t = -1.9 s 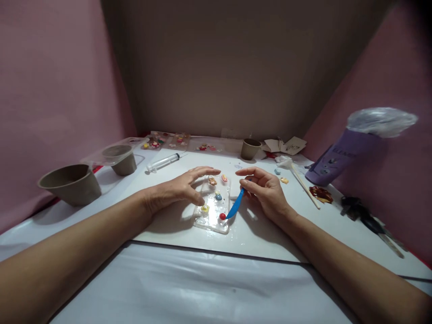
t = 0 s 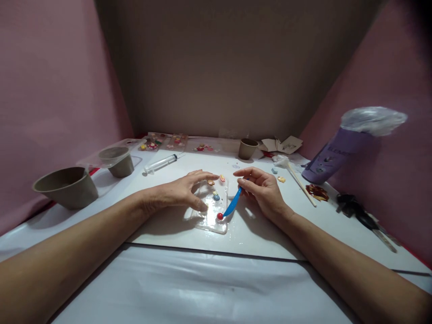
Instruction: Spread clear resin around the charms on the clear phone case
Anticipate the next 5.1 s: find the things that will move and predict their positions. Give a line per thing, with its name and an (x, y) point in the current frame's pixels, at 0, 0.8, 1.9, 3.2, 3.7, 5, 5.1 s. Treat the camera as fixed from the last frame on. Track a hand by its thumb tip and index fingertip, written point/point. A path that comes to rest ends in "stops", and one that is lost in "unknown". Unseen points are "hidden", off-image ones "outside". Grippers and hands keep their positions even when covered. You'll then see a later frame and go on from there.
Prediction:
blue plastic knife: (234, 202) (234, 202) (233, 204) (232, 193) stops
left hand: (208, 209)/(221, 178) (209, 207)/(223, 181) (211, 205)/(220, 180) (216, 191)/(221, 176) (216, 190)/(222, 177) (216, 194)/(219, 178) (216, 195)/(219, 179)

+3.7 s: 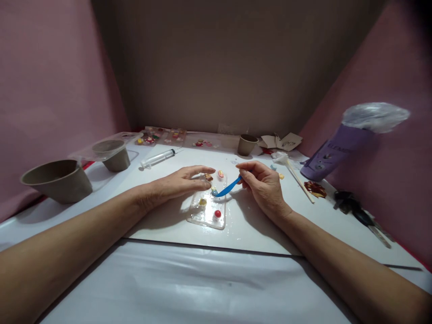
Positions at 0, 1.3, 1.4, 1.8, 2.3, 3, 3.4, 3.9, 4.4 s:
blue plastic knife: (229, 187) (228, 190) (227, 190) (226, 192) (226, 192) (225, 195) (223, 197) (221, 200) (221, 200)
left hand: (214, 185)/(220, 172) (214, 189)/(218, 173) (214, 190)/(218, 174) (215, 191)/(217, 175) (214, 191)/(217, 175) (216, 191)/(218, 175) (215, 192)/(220, 178) (214, 194)/(217, 180) (213, 196)/(216, 182)
right hand: (240, 169)/(237, 167) (238, 171)/(235, 169) (238, 171)/(235, 169) (236, 172)/(234, 171) (236, 173)/(233, 173) (236, 175)/(232, 175) (233, 178)/(228, 179) (231, 181)/(226, 180) (231, 181)/(226, 181)

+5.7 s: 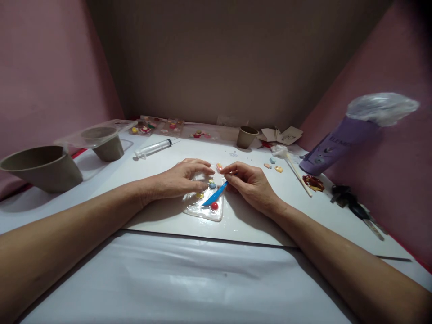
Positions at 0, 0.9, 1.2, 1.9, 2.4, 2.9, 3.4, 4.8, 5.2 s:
blue plastic knife: (217, 194) (217, 195) (216, 195) (223, 185) (225, 179) (225, 179) (225, 179) (225, 181) (226, 178)
left hand: (209, 187)/(214, 174) (209, 187)/(214, 174) (208, 186)/(214, 175) (207, 175)/(213, 165) (204, 175)/(212, 163) (200, 177)/(212, 163) (203, 175)/(211, 162) stops
right hand: (226, 176)/(221, 175) (227, 175)/(221, 175) (226, 175)/(221, 174) (232, 164)/(229, 165) (237, 160)/(235, 159) (236, 161)/(234, 160) (236, 161)/(233, 161) (235, 163)/(232, 162) (238, 160)/(236, 159)

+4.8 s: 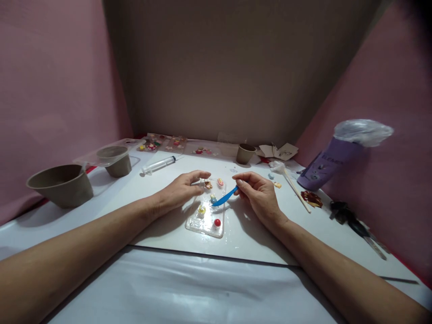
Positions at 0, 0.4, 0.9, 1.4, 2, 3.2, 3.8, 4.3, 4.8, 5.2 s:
blue plastic knife: (226, 197) (227, 194) (231, 185) (229, 186) (226, 192) (236, 178) stops
right hand: (236, 180)/(233, 178) (238, 177)/(236, 176) (245, 172)/(243, 171) (243, 173)/(241, 172) (239, 178)/(235, 176) (250, 172)/(246, 170) stops

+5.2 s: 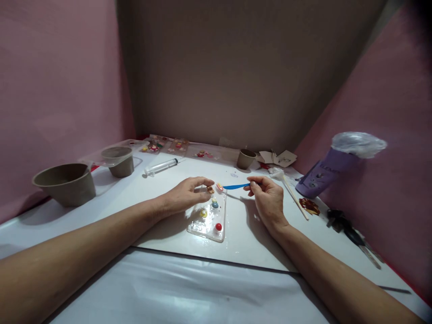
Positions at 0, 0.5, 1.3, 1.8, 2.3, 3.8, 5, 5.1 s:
left hand: (212, 196)/(217, 185) (208, 197)/(216, 184) (205, 189)/(211, 176) (202, 188)/(209, 176) (200, 189)/(211, 179) stops

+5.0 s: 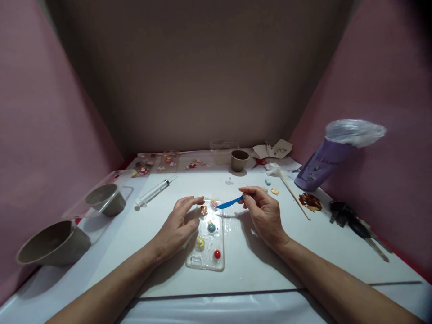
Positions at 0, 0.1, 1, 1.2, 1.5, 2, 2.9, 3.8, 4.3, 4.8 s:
blue plastic knife: (230, 202) (228, 202) (228, 200) (223, 203) (223, 203) (223, 198) (226, 198) (220, 202) stops
right hand: (245, 194)/(240, 191) (242, 195)/(236, 192) (243, 196)/(238, 191) (238, 200)/(232, 194) (239, 201)/(233, 195) (239, 200)/(230, 192) (243, 199)/(231, 193) (239, 205)/(227, 198) stops

